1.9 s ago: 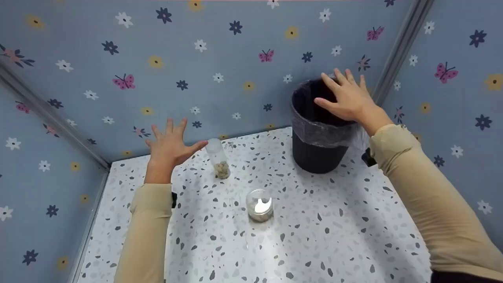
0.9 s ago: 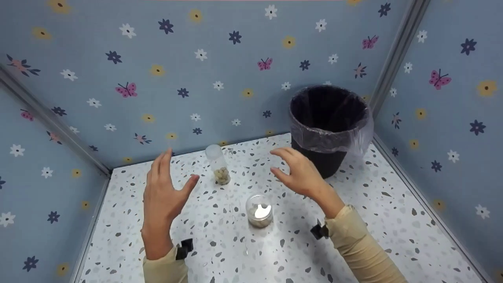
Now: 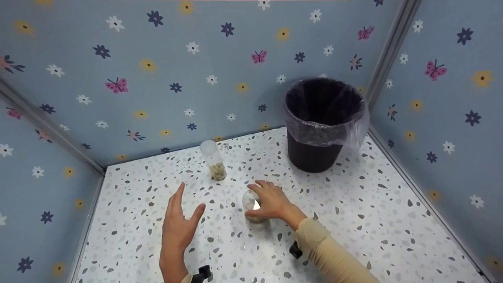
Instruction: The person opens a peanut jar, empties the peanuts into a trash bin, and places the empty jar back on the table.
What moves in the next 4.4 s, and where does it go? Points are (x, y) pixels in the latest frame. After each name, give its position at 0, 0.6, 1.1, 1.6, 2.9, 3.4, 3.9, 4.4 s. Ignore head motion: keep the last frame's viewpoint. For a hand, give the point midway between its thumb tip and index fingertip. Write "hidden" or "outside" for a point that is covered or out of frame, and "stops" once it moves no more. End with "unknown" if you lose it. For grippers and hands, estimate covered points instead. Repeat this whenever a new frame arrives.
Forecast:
wide clear plastic jar: (253, 208) (258, 204) (271, 147) (265, 134) (259, 151) (258, 153) (254, 154) (252, 159)
wide translucent jar lid: (252, 200) (259, 193) (277, 137) (274, 118) (267, 139) (266, 144) (261, 146) (258, 147)
left hand: (189, 190) (200, 188) (223, 167) (246, 138) (250, 149) (249, 153) (246, 154) (243, 157)
right hand: (242, 195) (250, 188) (265, 133) (261, 115) (259, 128) (257, 140) (263, 115) (250, 137)

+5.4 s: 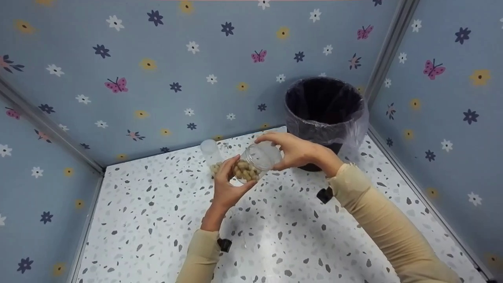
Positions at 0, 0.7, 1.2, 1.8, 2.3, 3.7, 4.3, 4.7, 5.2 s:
wide clear plastic jar: (253, 164) (244, 168) (244, 170) (242, 173) (242, 173) (235, 183) (231, 188) (237, 178) (249, 133)
wide translucent jar lid: (266, 155) (317, 176) (354, 179) (354, 187) (357, 184) stops
left hand: (243, 165) (234, 170) (234, 171) (233, 174) (233, 174) (226, 185) (222, 189) (228, 178) (239, 132)
right hand: (259, 152) (306, 173) (340, 176) (345, 179) (346, 177) (352, 139) (351, 109) stops

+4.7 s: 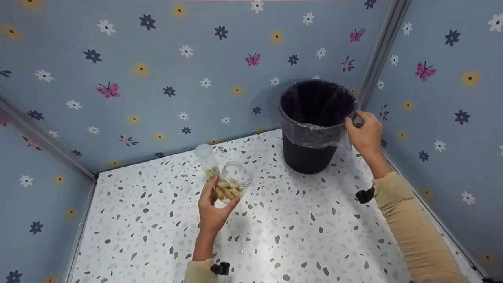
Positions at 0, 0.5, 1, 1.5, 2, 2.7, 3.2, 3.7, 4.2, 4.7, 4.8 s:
wide clear plastic jar: (233, 182) (245, 136) (263, 93) (287, 92) (299, 100) (289, 100) (259, 110) (255, 155) (266, 190) (274, 185) (278, 185)
left hand: (224, 183) (234, 137) (255, 92) (277, 87) (287, 90) (277, 96) (249, 109) (242, 160) (254, 195) stops
right hand: (345, 111) (345, 110) (345, 109) (345, 109) (344, 109) (344, 109) (345, 119) (320, 165) (285, 199) (286, 196) (289, 195)

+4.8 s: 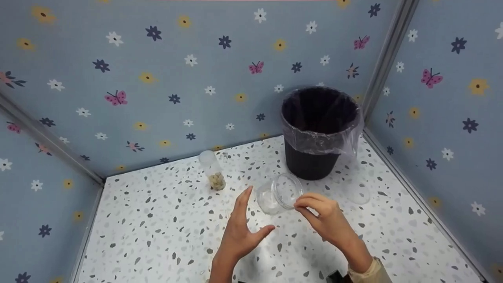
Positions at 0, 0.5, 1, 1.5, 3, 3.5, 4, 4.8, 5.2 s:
wide clear plastic jar: (279, 194) (335, 184) (358, 166) stops
tall narrow clear jar: (213, 172) (213, 172) (213, 172) (213, 172) (213, 172) (213, 172) (215, 173) (219, 180) (235, 189)
small translucent white cap: (207, 158) (207, 158) (207, 158) (207, 158) (207, 158) (207, 158) (207, 158) (210, 165) (225, 176)
left hand: (257, 202) (247, 216) (242, 227) (239, 230) (201, 188) (199, 159) (205, 159) (209, 164) (223, 178)
right hand: (291, 204) (336, 186) (354, 163) (356, 161) (321, 207) (321, 209) (320, 209) (316, 211) (302, 216)

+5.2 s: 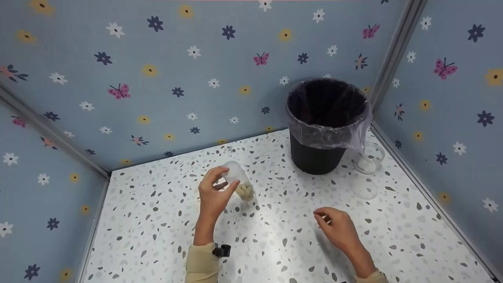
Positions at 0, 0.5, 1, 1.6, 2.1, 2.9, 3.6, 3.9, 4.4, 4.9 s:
tall narrow clear jar: (240, 184) (267, 205) (282, 206) (290, 200) (291, 195) (289, 199) (285, 195) (285, 197) stops
small translucent white cap: (230, 171) (262, 190) (274, 192) (273, 191) (271, 189) (268, 194) (263, 193) (262, 196) stops
left hand: (228, 172) (258, 192) (272, 195) (270, 192) (265, 184) (267, 188) (263, 184) (264, 191) stops
right hand: (308, 211) (300, 209) (286, 206) (293, 202) (296, 197) (292, 197) (291, 194) (291, 195) (291, 198) (292, 200)

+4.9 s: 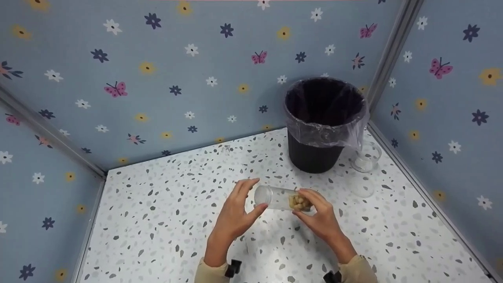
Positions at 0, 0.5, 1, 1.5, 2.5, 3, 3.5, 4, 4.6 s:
tall narrow clear jar: (284, 199) (285, 200) (284, 203) (284, 203) (282, 206) (281, 206) (285, 205) (290, 205) (293, 206)
small translucent white cap: (263, 197) (264, 198) (261, 200) (261, 200) (257, 204) (252, 203) (238, 195) (214, 194) (207, 200)
left hand: (259, 188) (263, 198) (262, 195) (259, 193) (258, 196) (251, 193) (238, 188) (213, 188) (204, 196)
right hand: (290, 198) (291, 199) (290, 201) (291, 203) (289, 205) (289, 205) (293, 206) (297, 207) (301, 207)

